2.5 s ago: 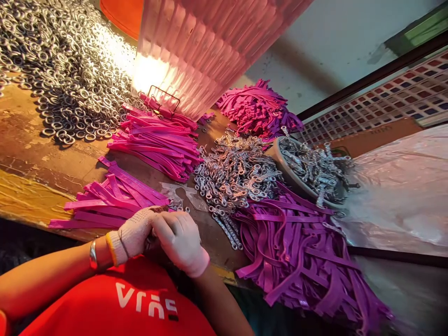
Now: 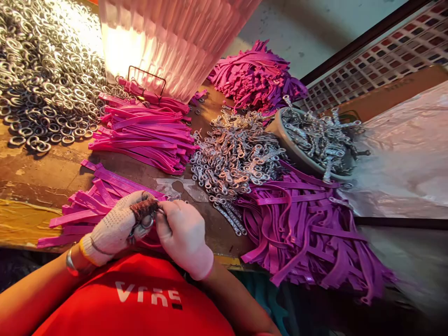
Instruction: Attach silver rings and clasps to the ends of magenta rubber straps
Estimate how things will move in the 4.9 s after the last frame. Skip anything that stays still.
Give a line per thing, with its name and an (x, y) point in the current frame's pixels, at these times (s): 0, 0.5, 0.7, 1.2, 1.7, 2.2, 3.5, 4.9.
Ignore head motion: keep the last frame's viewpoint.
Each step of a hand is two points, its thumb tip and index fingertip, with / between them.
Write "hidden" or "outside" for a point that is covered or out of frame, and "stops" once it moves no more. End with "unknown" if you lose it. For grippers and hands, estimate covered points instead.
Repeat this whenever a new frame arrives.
handful of silver rings: (142, 227) (131, 214) (136, 213) hidden hidden hidden (141, 220) (145, 208)
silver clasp with ring: (160, 211) (162, 179) (167, 184) (164, 208) (162, 217) (164, 211) hidden hidden
silver clasp with ring: hidden hidden hidden hidden hidden hidden (197, 176) (174, 194)
left hand: (160, 204)/(150, 211) (148, 189)/(148, 192) (153, 190)/(155, 192) (164, 205)/(159, 213) (164, 206)/(156, 210) (160, 214)/(153, 224) (163, 198)/(163, 198) (171, 186)/(167, 195)
right hand: (158, 212)/(158, 217) (169, 176)/(167, 180) (174, 182)/(169, 188) (169, 217)/(162, 209) (167, 216)/(161, 213) (165, 213)/(162, 201) (200, 177)/(197, 175) (172, 198)/(167, 200)

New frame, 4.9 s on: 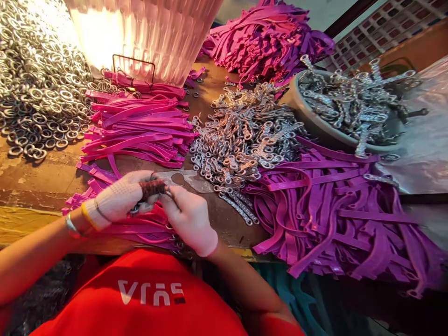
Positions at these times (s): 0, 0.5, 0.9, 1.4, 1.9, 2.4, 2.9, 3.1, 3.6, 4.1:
handful of silver rings: (137, 207) (137, 202) (137, 198) (137, 193) hidden hidden hidden (117, 209) (129, 228) hidden
silver clasp with ring: (167, 189) (176, 188) (168, 199) (169, 197) (157, 201) (160, 203) hidden hidden hidden hidden
magenta rubber strap: hidden hidden hidden (114, 156) (128, 159) (130, 158) (121, 176) stops
silver clasp with ring: hidden hidden hidden hidden hidden hidden hidden hidden (196, 174) (164, 214)
left hand: (162, 182)/(159, 191) (168, 132)/(165, 129) (163, 132)/(164, 128) (159, 173)/(160, 181) (151, 213)/(150, 216) (156, 211)/(150, 221) (110, 192)/(116, 187) (122, 172)/(140, 188) (147, 198)/(150, 219) (162, 215)/(161, 221)
right hand: (165, 195)/(162, 196) (178, 193)/(169, 187) (172, 208)/(164, 198) (176, 202)/(168, 191) (162, 204)/(160, 197) (159, 209)/(159, 197) (169, 213)/(180, 208) (214, 163)/(216, 163) (200, 177)/(194, 171) (167, 214)/(163, 207)

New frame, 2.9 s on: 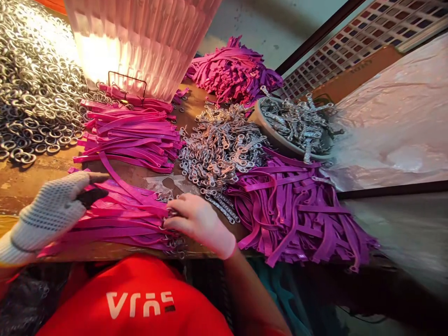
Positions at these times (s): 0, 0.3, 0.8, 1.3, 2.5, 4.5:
handful of silver rings: hidden (114, 209) (127, 227) hidden hidden (105, 206)
silver clasp with ring: hidden hidden (186, 177) (159, 213) (173, 180) hidden
magenta rubber strap: hidden hidden hidden hidden (128, 152) (141, 201)
left hand: (109, 192)/(115, 187) (121, 174)/(136, 189) (144, 198)/(146, 218) (158, 213)/(156, 220) (155, 173)/(158, 171) (118, 181)/(130, 184)
right hand: (163, 213)/(172, 209) (201, 169)/(202, 169) (190, 180)/(185, 175) (161, 213)/(157, 208) (176, 189)/(170, 182) (196, 174)/(197, 172)

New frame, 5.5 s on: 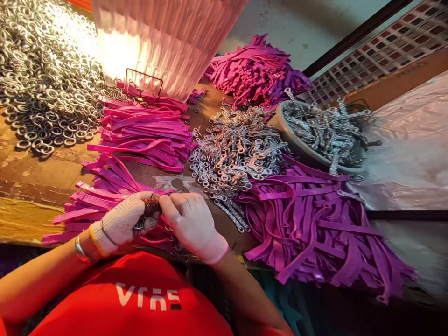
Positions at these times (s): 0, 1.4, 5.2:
silver clasp with ring: (158, 203) (197, 191) hidden
left hand: (163, 211)/(161, 209) (177, 181)/(177, 177) unknown
right hand: (167, 207)/(159, 200) (201, 198)/(195, 188) (158, 210)/(149, 206)

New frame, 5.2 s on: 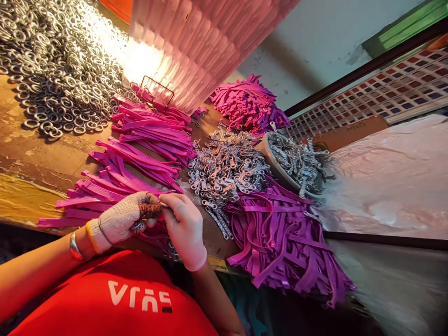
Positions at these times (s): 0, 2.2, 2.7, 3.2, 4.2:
silver clasp with ring: (161, 204) (182, 158) (170, 211) (127, 226) (164, 201)
magenta rubber strap: hidden (171, 137) (163, 180) (133, 193) (148, 171)
right hand: (164, 204)/(156, 199) (183, 157)/(180, 166) (168, 210)/(160, 210) (132, 228)/(124, 233) (173, 204)/(168, 201)

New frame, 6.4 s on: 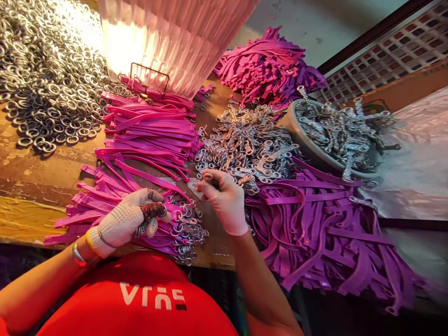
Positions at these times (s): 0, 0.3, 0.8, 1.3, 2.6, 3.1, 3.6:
handful of silver rings: (142, 227) (141, 240) hidden hidden (112, 225) hidden hidden
silver clasp with ring: (202, 178) (174, 203) (170, 233) (200, 200) (151, 256) (162, 219) (165, 218)
magenta rubber strap: hidden hidden hidden (182, 194) (142, 217) (132, 193) (145, 197)
left hand: (168, 204)/(164, 206) (172, 214)/(166, 225) (174, 238)/(163, 242) (176, 188)/(179, 190) (133, 193)/(144, 184) (157, 221)/(148, 238) (156, 232)/(164, 235)
right hand: (199, 183)/(201, 174) (179, 211)/(169, 202) (174, 233)/(175, 246) (200, 206)/(191, 199) (151, 259)/(144, 267) (167, 222)/(160, 214) (171, 221)/(167, 212)

